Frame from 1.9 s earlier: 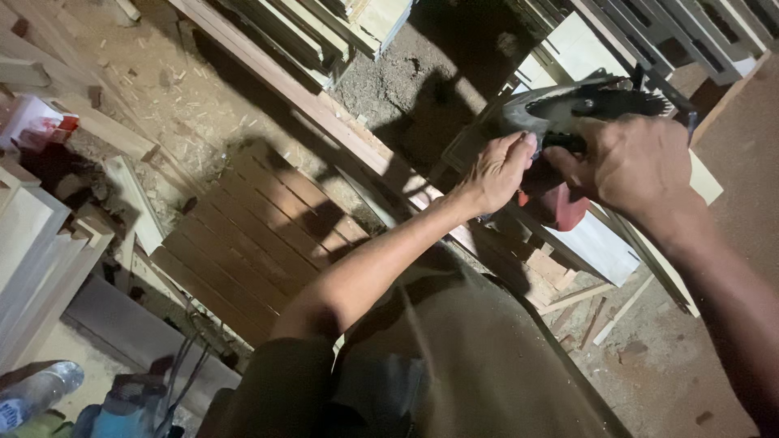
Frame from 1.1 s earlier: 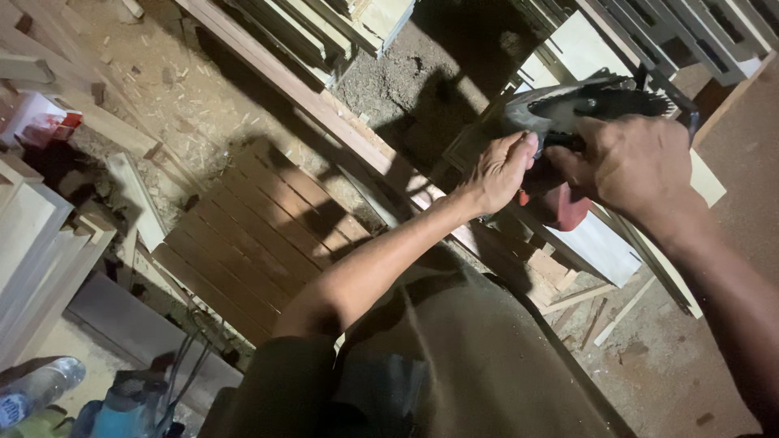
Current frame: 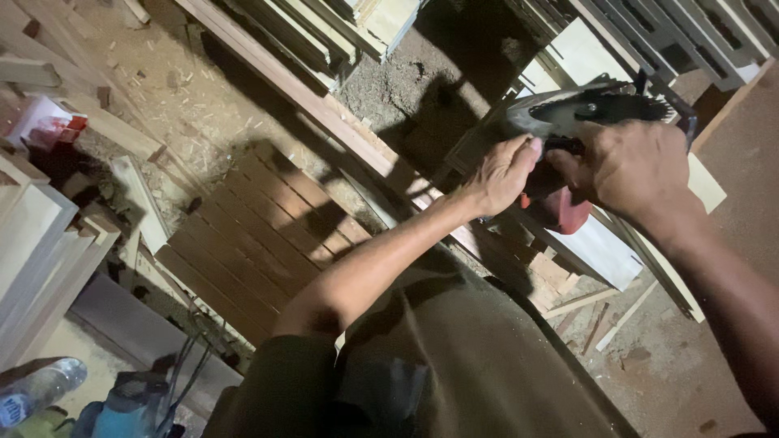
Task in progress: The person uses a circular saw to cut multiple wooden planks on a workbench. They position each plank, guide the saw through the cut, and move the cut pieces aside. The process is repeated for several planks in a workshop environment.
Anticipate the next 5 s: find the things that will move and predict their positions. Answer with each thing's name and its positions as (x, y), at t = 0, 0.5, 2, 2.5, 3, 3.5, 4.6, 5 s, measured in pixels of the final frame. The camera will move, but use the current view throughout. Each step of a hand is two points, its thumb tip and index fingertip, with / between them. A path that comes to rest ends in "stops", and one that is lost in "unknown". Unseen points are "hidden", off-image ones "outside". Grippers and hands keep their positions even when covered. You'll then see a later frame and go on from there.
red and grey circular saw: (572, 137) (567, 136) (533, 152) (556, 164) (559, 167) (549, 180) (538, 176) (548, 182)
left hand: (538, 140)/(535, 160) (519, 160)/(526, 136) (484, 176)/(459, 180) (477, 187)/(458, 196) (461, 167)/(445, 169) (460, 180)/(443, 158) (456, 174)/(432, 154) (474, 188)/(448, 152)
right hand: (554, 163)/(580, 150) (544, 154)/(576, 139) (509, 176)/(526, 167) (506, 198)/(517, 180) (534, 194)/(537, 191) (507, 193)/(507, 194) (497, 183)/(499, 179) (500, 187)/(506, 182)

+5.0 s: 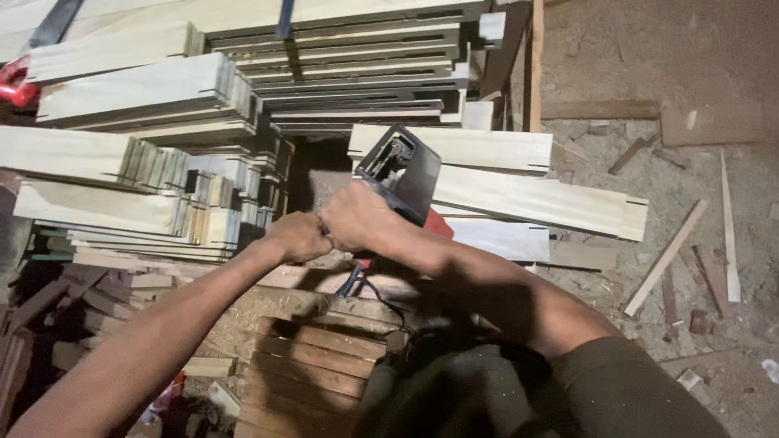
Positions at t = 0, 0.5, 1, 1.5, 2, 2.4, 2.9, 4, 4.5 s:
red and grey circular saw: (396, 195) (373, 205) (359, 208) (323, 248) (273, 322) (272, 337) (269, 333) (325, 279) (343, 271)
pale slotted wooden plank: (517, 197) (517, 197) (517, 197) (517, 197) (524, 213) (522, 235) (519, 261) (511, 219) (514, 218)
left hand: (337, 241)/(316, 230) (314, 229)/(326, 246) (353, 231)/(377, 237) (269, 254)/(278, 258) (252, 330)/(242, 310) (247, 347)/(238, 334) (252, 345)/(245, 328) (320, 296)/(318, 251) (314, 254)/(333, 258)
right hand: (342, 231)/(348, 223) (327, 236)/(315, 210) (390, 228)/(399, 194) (418, 280)/(435, 232) (469, 236)/(490, 181) (457, 251)/(477, 207) (457, 272)/(440, 223) (418, 242)/(434, 198) (417, 244)/(433, 198)

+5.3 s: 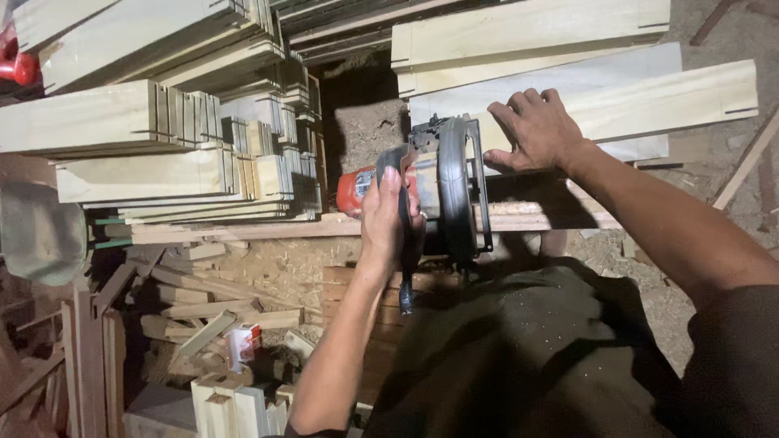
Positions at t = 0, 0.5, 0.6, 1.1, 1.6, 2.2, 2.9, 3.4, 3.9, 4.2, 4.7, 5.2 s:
red and grey circular saw: (424, 191) (425, 184) (424, 184) (424, 180) (424, 176) (425, 165) (423, 153) (424, 143) (422, 136) (420, 125) (418, 115) (389, 140)
left hand: (389, 169)/(414, 163) (388, 163)/(415, 169) (386, 160)/(411, 171) (386, 160)/(409, 177) (386, 157)/(411, 163) (385, 148)/(411, 143) (386, 132)/(410, 154) (382, 123)/(408, 139) (383, 111)/(403, 135) (379, 102)/(402, 121) (374, 79)/(399, 105) (329, 116)/(365, 127)

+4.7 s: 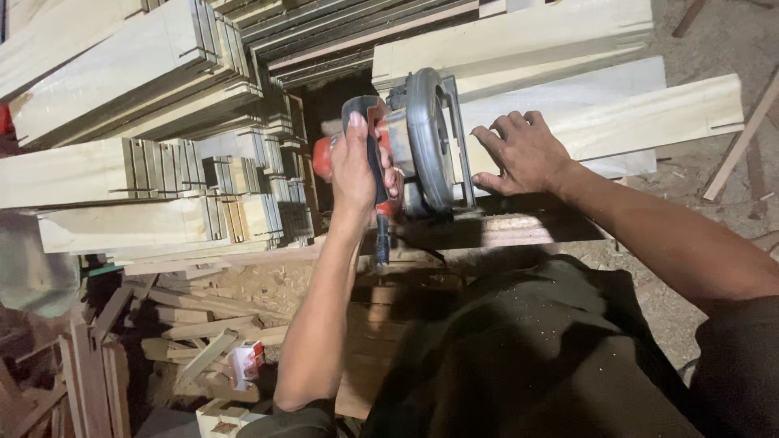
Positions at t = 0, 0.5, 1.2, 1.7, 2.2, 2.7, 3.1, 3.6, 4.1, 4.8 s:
red and grey circular saw: (399, 146) (369, 180) (328, 258) (342, 250) (355, 249) (354, 250) (358, 250) (374, 243) (402, 225) (412, 214)
pale slotted wooden plank: (584, 129) (577, 129) (573, 145) (580, 172) (571, 178) (612, 217) (618, 211) (576, 118) (577, 113) (582, 111)
left hand: (350, 114)/(379, 136) (305, 162)/(344, 166) (278, 260)/(308, 237) (285, 250)/(319, 241) (297, 247)/(335, 236) (297, 248)/(333, 241) (302, 248)/(337, 240) (326, 241)/(356, 238) (360, 220)/(384, 218) (373, 209)/(393, 190)
right hand: (476, 177)/(481, 128) (478, 180)/(480, 127) (513, 180)/(520, 114) (584, 234)/(614, 146) (587, 236)/(602, 159) (574, 254)/(604, 177) (574, 249)/(600, 171) (510, 175)/(499, 109) (477, 168)/(473, 116) (475, 175)/(475, 121)

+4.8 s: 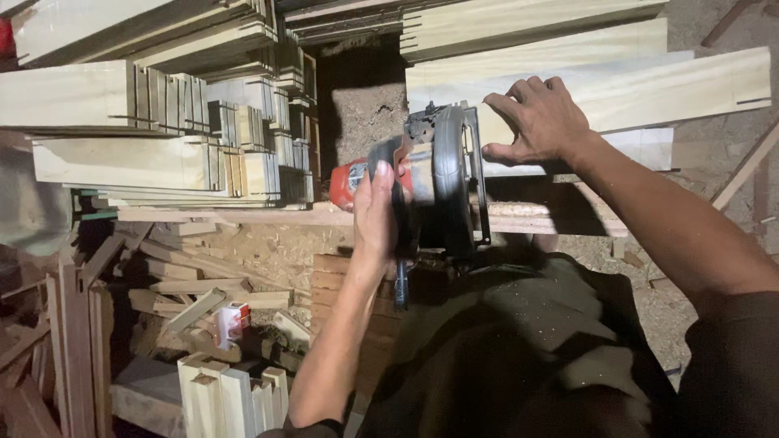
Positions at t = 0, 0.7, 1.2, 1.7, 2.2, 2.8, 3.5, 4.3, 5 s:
red and grey circular saw: (420, 180) (419, 176) (419, 172) (419, 169) (420, 165) (417, 154) (415, 130) (358, 185) (360, 207)
pale slotted wooden plank: (605, 100) (605, 100) (606, 101) (606, 101) (607, 102) (605, 106) (606, 108) (634, 154) (617, 115)
left hand: (381, 169)/(403, 154) (380, 164)/(404, 173) (381, 164)/(405, 158) (382, 154)/(406, 152) (379, 149)/(402, 168) (376, 136)/(404, 150) (374, 98)/(399, 119) (291, 176)/(330, 178) (288, 200)/(327, 198)
right hand: (486, 155)/(492, 100) (490, 156)/(493, 103) (490, 154)/(494, 102) (490, 155)/(495, 102) (490, 156)/(495, 103) (488, 158)/(492, 106) (488, 158)/(493, 107) (611, 203)/(666, 131) (636, 97)/(626, 102)

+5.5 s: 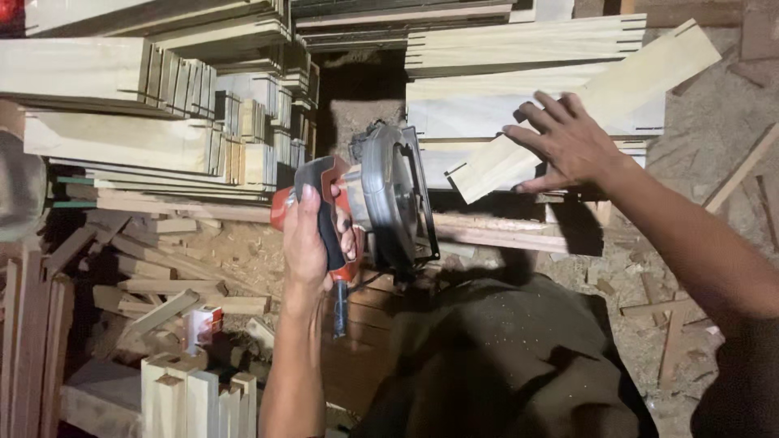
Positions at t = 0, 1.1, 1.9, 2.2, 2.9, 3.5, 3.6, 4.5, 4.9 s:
red and grey circular saw: (363, 201) (431, 179) (438, 180) (439, 180) (435, 175) (433, 173) stops
left hand: (305, 184)/(337, 190) (394, 166)/(415, 169) (397, 166)/(420, 174) (391, 164)/(418, 177) (395, 163)/(410, 149) (395, 164)/(415, 151) (396, 162)/(412, 146) (394, 152)/(416, 148) (393, 149)/(414, 145)
right hand: (520, 193)/(508, 126) (485, 162)/(490, 109) (483, 159)/(490, 111) (482, 158)/(488, 109) (481, 160)/(487, 112) stops

